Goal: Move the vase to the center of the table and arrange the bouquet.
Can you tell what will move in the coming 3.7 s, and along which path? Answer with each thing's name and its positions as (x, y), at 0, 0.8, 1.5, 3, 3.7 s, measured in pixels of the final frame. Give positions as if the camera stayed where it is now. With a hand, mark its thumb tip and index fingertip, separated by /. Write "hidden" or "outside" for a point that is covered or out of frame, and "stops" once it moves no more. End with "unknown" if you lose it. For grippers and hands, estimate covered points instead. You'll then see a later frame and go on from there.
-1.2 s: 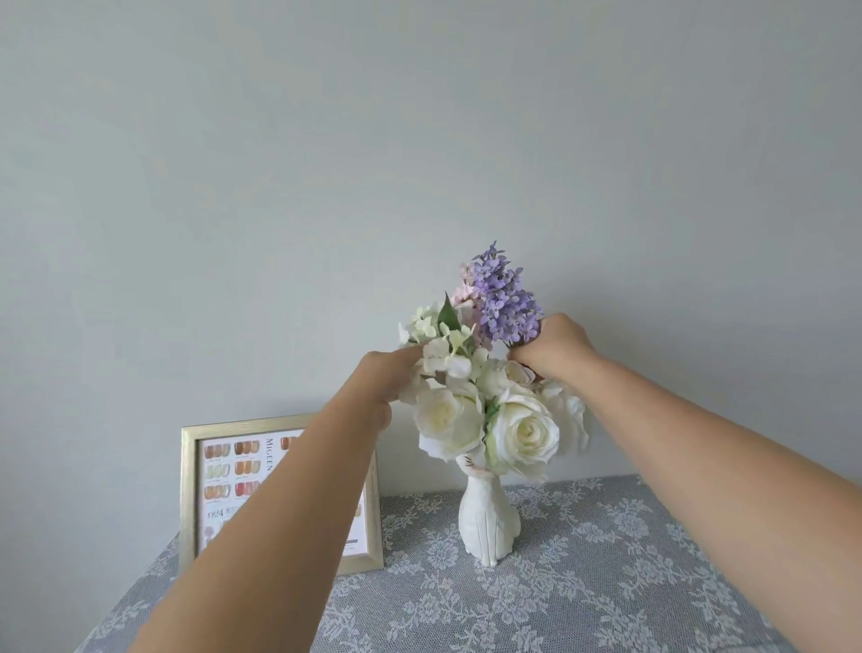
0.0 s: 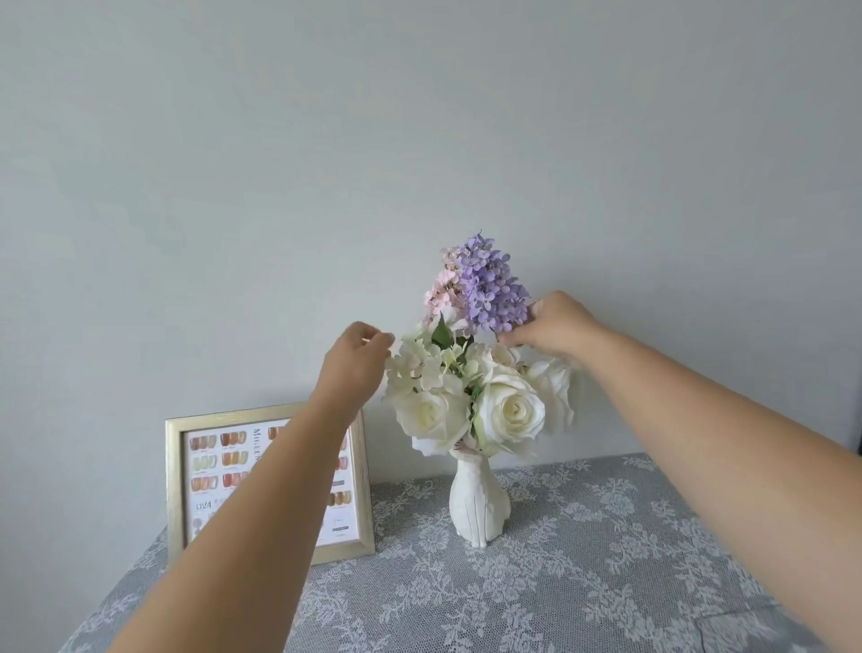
left hand: (387, 337)/(390, 344) (444, 384)/(431, 339) (479, 418)/(438, 341) (425, 467)/(401, 433) (461, 526)/(452, 489)
right hand: (499, 342)/(516, 340) (537, 380)/(545, 348) (487, 362)/(497, 341) (570, 469)/(573, 453) (488, 499)/(489, 470)

